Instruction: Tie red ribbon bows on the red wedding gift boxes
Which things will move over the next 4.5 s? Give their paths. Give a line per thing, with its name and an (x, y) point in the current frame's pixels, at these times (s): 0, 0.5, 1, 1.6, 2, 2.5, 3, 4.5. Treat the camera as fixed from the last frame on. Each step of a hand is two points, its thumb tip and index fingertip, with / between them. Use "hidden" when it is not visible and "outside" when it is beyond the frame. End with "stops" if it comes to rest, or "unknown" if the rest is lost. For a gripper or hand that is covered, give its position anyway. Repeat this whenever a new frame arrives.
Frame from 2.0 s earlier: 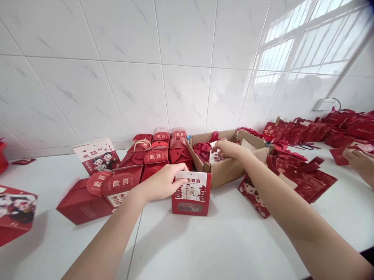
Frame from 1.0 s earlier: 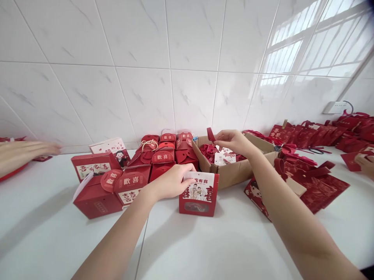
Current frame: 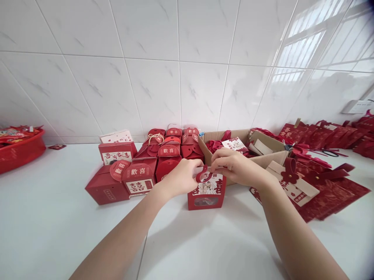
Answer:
red gift box with white flap and window: (206, 190) (206, 191) (206, 191) (205, 191) (205, 191) (205, 191) (205, 190) (212, 211)
dark red ribbon strap: (204, 175) (204, 175) (203, 175) (201, 174) (202, 175) (202, 173) (212, 148) (208, 157)
left hand: (199, 180)/(203, 177) (198, 181)/(202, 178) (201, 180)/(201, 178) (200, 179)/(200, 178) (199, 181)/(202, 178) (201, 179)/(199, 179) (205, 176)/(204, 178) (203, 169)/(202, 171)
right hand: (216, 168)/(213, 176) (217, 170)/(213, 175) (216, 170)/(214, 174) (213, 172)/(213, 175) (214, 174)/(215, 178) (215, 173)/(215, 176) (213, 157)/(215, 159) (204, 172)/(200, 169)

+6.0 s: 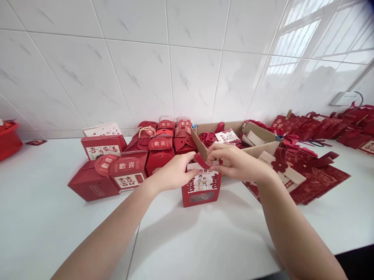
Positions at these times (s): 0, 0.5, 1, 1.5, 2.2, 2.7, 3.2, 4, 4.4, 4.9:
red gift box with white flap and window: (202, 187) (202, 186) (203, 186) (202, 187) (202, 187) (206, 187) (211, 191) (212, 191) (212, 195) (216, 197)
dark red ribbon strap: (201, 161) (197, 162) (198, 158) (196, 164) (196, 162) (198, 166) (203, 179) (205, 179) (208, 161) (211, 165)
left hand: (204, 170)/(204, 166) (204, 170)/(203, 169) (203, 170)/(202, 167) (202, 171)/(200, 169) (205, 171)/(204, 166) (213, 176)/(206, 174) (216, 187)/(209, 187) (213, 187)/(200, 190) (216, 176)/(210, 171) (215, 180)/(211, 175)
right hand: (213, 166)/(211, 170) (212, 165)/(209, 169) (213, 165)/(211, 169) (214, 166)/(210, 170) (208, 164)/(208, 163) (213, 164)/(208, 165) (221, 175)/(215, 181) (217, 178)/(217, 180) (220, 167)/(226, 169) (222, 165)/(223, 170)

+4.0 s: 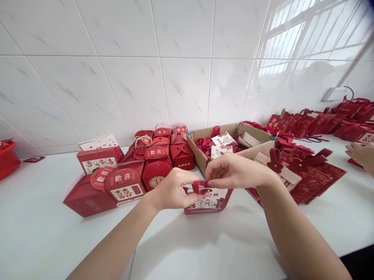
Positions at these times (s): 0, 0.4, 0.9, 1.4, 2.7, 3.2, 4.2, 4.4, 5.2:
red gift box with white flap and window: (207, 199) (207, 204) (212, 204) (219, 206) (223, 203) (223, 203) (228, 203) (232, 201) (233, 199)
dark red ribbon strap: (199, 187) (202, 169) (205, 172) (208, 179) (211, 178) (210, 177) (212, 185) (215, 189) (217, 185)
left hand: (208, 195)/(195, 198) (211, 183)/(205, 178) (210, 187)/(206, 182) (211, 192)/(208, 186) (215, 189)/(208, 186) (214, 192)/(207, 186) (214, 197)/(213, 194) (217, 200)/(219, 199) (218, 201)/(219, 197)
right hand: (211, 186)/(212, 188) (214, 174)/(220, 176) (216, 172)/(217, 177) (216, 183)/(213, 187) (220, 183)/(218, 187) (220, 181)/(217, 184) (222, 187)/(218, 192) (225, 189)/(223, 196) (226, 184)/(224, 191)

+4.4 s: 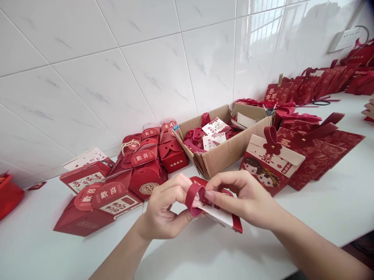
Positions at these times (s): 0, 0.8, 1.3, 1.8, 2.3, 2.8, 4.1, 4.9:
red gift box with white flap and window: (216, 210) (217, 206) (215, 206) (214, 206) (210, 201) (209, 201) (204, 197) (178, 235)
dark red ribbon strap: (195, 198) (197, 192) (198, 190) (197, 190) (198, 199) (198, 204) (197, 173) (173, 197)
left hand: (201, 209)/(198, 212) (202, 210)/(198, 209) (203, 208)/(197, 204) (202, 207)/(195, 203) (200, 197)/(200, 198) (200, 200)/(200, 204) (199, 187)/(192, 175) (165, 199)/(164, 203)
right hand: (205, 196)/(206, 204) (205, 191)/(207, 197) (205, 189)/(205, 196) (206, 195)/(206, 200) (206, 210)/(204, 195) (203, 205)/(200, 193) (203, 196)/(199, 185) (170, 224)/(166, 211)

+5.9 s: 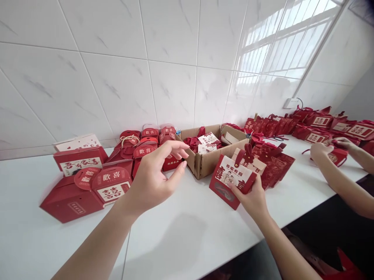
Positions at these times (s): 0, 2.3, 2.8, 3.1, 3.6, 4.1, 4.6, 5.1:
red gift box with white flap and window: (231, 181) (266, 160) stops
dark red ribbon strap: (240, 154) (279, 143) stops
red gift box with cartoon couple: (81, 162) (70, 129) (188, 190) (188, 188) (188, 188) (195, 178) stops
dark red ribbon strap: hidden hidden hidden hidden hidden (204, 180) (204, 228) (196, 213)
left hand: (183, 162)/(188, 150) (41, 107)/(57, 91) (170, 176)/(187, 156) (176, 175)/(186, 161) (179, 175)/(186, 164) (188, 197)/(198, 166) (206, 190)/(204, 197) (207, 197)/(204, 199)
right hand: (231, 181)/(245, 170) (222, 132)/(217, 132) unknown

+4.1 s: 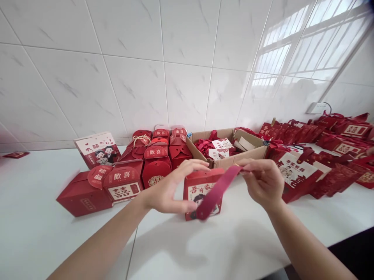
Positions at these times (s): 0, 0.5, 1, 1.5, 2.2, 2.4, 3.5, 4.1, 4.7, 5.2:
red gift box with cartoon couple: (203, 194) (203, 194) (203, 194) (203, 194) (203, 194) (203, 194) (208, 196) (212, 203) (216, 199) (212, 207)
dark red ribbon strap: (219, 191) (218, 251) (208, 229) (215, 208) (220, 204) (219, 203) (196, 209) (192, 196) (195, 192) (201, 197)
left hand: (200, 210)/(212, 175) (222, 205)/(218, 212) (221, 212)/(218, 214) (214, 202)/(217, 208) (217, 199)/(220, 203) (215, 199)/(219, 202) (196, 184)/(207, 183) (201, 191)/(207, 181) (193, 194)/(185, 204) (200, 184)/(199, 171)
right hand: (245, 172)/(247, 171) (233, 214)/(234, 220) (225, 213)/(223, 215) (218, 204)/(219, 207) (220, 205)/(221, 205) (219, 204)/(221, 204) (216, 191)/(219, 192) (216, 188)/(220, 187) (220, 182)/(229, 183) (218, 219)/(228, 214)

